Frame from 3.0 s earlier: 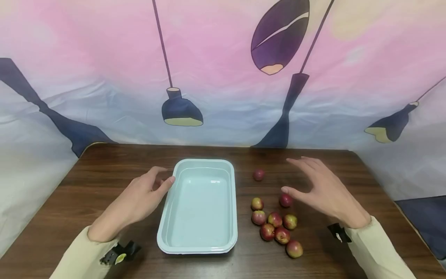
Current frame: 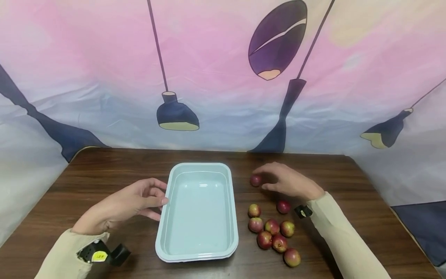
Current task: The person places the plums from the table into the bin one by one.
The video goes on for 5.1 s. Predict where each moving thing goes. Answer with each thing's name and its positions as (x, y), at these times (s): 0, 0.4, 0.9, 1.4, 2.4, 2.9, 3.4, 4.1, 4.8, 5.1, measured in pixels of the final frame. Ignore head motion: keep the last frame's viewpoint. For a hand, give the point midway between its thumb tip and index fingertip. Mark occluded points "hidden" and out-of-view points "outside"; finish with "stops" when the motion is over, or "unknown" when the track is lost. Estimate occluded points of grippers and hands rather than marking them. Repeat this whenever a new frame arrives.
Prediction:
dark red plum: (256, 181) (256, 181) (256, 181) (257, 180) (256, 177) (256, 177) (254, 177) (251, 176) (246, 179) (244, 181)
right hand: (253, 181) (250, 182) (250, 182) (251, 181) (251, 179) (250, 178) (247, 179) (243, 179) (239, 181) (237, 182)

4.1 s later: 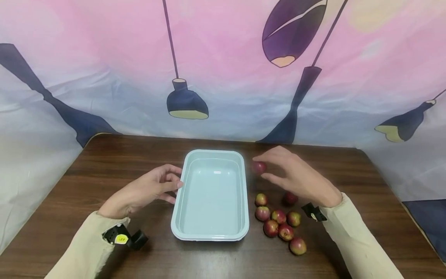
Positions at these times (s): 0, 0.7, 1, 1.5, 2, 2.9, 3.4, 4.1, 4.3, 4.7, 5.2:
dark red plum: (260, 167) (255, 170) (253, 172) (250, 175) (247, 178) (241, 186) (240, 188) (194, 196) stops
right hand: (252, 170) (248, 171) (246, 173) (244, 176) (240, 182) (234, 189) (234, 191) (241, 190) (246, 190) (255, 190) (262, 192)

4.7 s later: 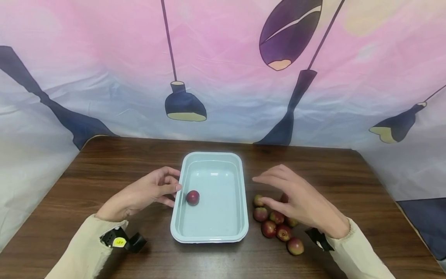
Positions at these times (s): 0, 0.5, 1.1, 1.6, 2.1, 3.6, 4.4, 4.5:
right hand: (252, 191) (260, 193) (266, 191) (272, 191) (277, 192) (282, 200) stops

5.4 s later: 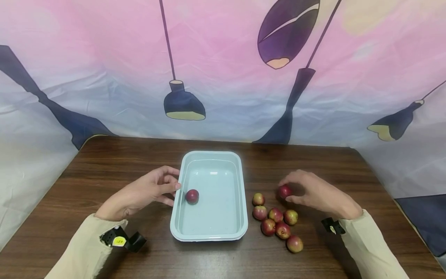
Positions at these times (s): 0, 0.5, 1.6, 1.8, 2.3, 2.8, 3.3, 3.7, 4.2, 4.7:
dark red plum: (284, 191) (282, 191) (273, 193) (271, 193) (265, 196) (260, 201) (254, 205) (248, 210) (241, 215) (192, 210)
right hand: (278, 194) (275, 195) (265, 197) (263, 197) (257, 200) (249, 203) (245, 208) (239, 214) (232, 219) (232, 218)

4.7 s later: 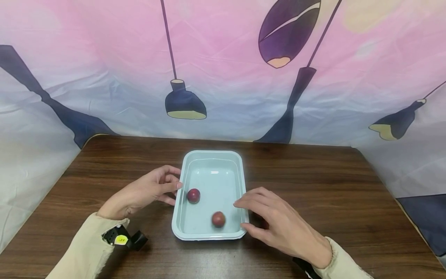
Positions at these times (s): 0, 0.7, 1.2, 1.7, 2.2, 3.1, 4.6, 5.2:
right hand: (232, 217) (243, 202) (249, 197) (254, 194) (263, 193) (275, 200) (287, 215) (284, 218)

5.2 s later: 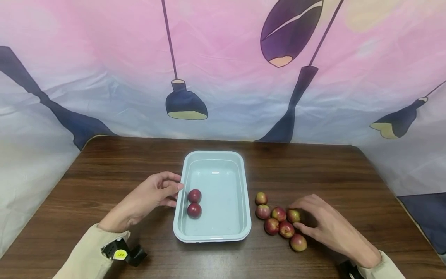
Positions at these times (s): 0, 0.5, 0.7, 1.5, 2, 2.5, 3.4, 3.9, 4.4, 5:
yellow-green and red plum: (294, 216) (295, 216) (295, 215) (294, 208) (285, 204) (279, 202) (264, 202) (258, 202) (249, 203) (242, 208)
right hand: (286, 218) (287, 219) (288, 218) (286, 211) (278, 207) (271, 205) (256, 205) (249, 208) (241, 207) (235, 211)

